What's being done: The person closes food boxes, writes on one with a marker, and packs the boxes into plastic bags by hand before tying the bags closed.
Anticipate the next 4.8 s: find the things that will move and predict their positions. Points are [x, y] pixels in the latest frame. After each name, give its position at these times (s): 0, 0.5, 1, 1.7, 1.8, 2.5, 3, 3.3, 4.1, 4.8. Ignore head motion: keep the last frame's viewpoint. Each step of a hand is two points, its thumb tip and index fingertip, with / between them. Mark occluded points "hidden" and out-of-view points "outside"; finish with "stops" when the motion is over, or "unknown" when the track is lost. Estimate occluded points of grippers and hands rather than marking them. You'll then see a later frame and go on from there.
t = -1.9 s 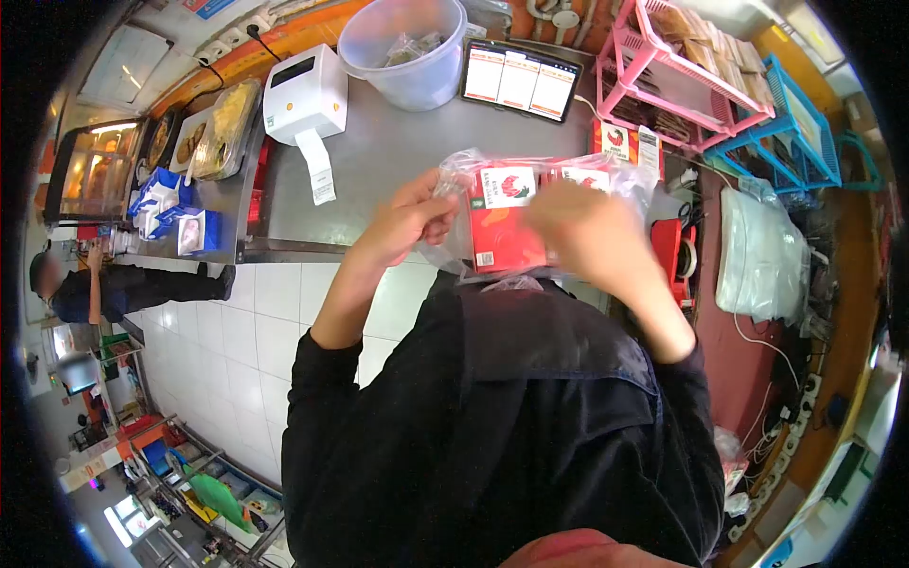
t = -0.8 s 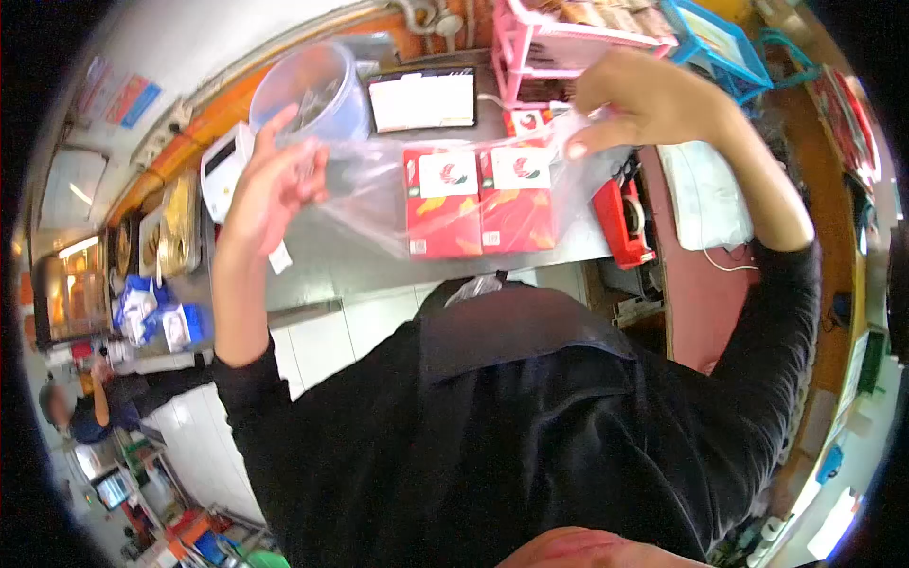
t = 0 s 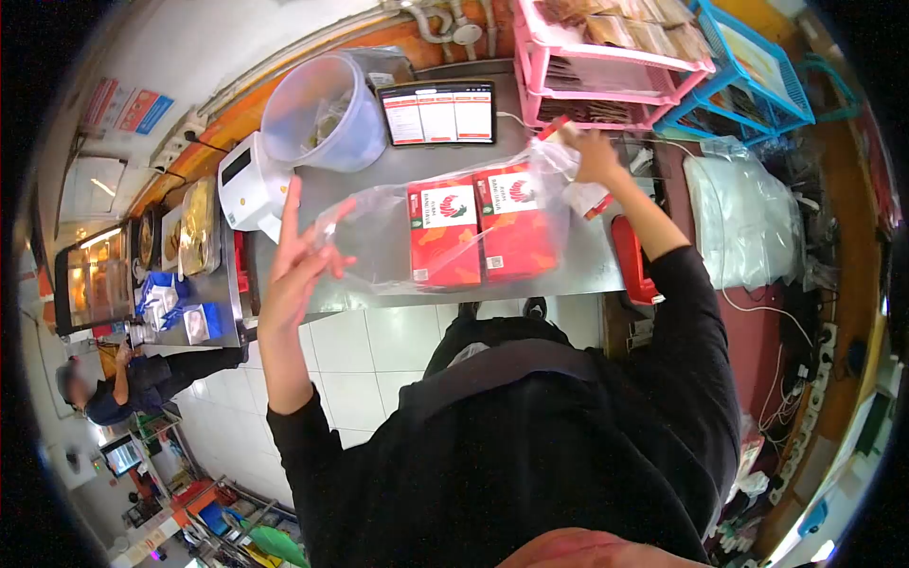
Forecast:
clear plastic carrier bag: [447, 231] [323, 297] [313, 300] [433, 250] [431, 252] [430, 263] [571, 299] [809, 322] hidden hidden
red food box with white order label: [575, 168] [503, 209] [462, 215] [478, 233] [478, 238] [479, 236] [479, 236] [479, 236] hidden hidden
bunch of thin clear plastic gloves: hidden hidden hidden hidden hidden hidden hidden hidden [808, 269] [805, 295]
left hand: [329, 248]/[292, 182] [339, 255]/[282, 159] [343, 267]/[304, 173] [484, 264]/[502, 209] [484, 286]/[498, 205] [422, 286]/[444, 205] [387, 293]/[414, 231] [806, 351]/[810, 309] [815, 265]/[820, 253] [817, 272]/[820, 266]
right hand: [564, 181]/[559, 124] [461, 189]/[523, 153] [419, 209]/[486, 157] [514, 309]/[512, 272] [525, 313]/[515, 290] [546, 246]/[567, 230] [615, 201]/[620, 177] [798, 246]/[799, 237] [816, 266]/[820, 270] [824, 308]/[828, 315]

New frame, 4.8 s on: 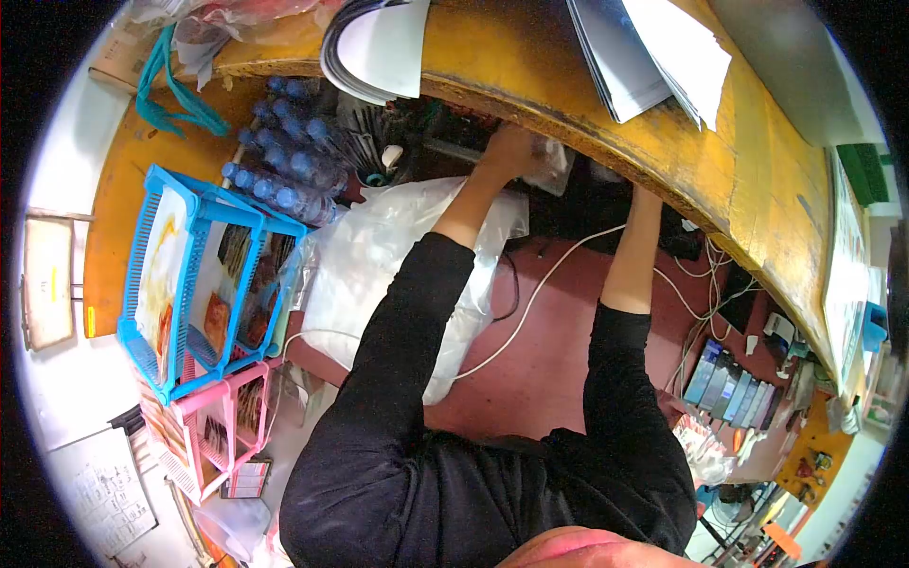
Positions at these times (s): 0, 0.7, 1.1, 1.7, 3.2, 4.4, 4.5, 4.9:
bunch of thin clear plastic gloves: [580, 166] [614, 187] [610, 209] [553, 183] [613, 235] [568, 243] [583, 246] [612, 262]
left hand: [545, 146]/[542, 128] [543, 141]/[534, 119] [523, 116]/[517, 94] [534, 118]/[534, 103] unknown
right hand: [623, 132]/[639, 125] [637, 154]/[650, 148] [620, 180]/[632, 169] [555, 158]/[572, 140] [629, 213]/[645, 204] [575, 223]/[598, 200] [609, 216]/[607, 204] [628, 234]/[626, 225]

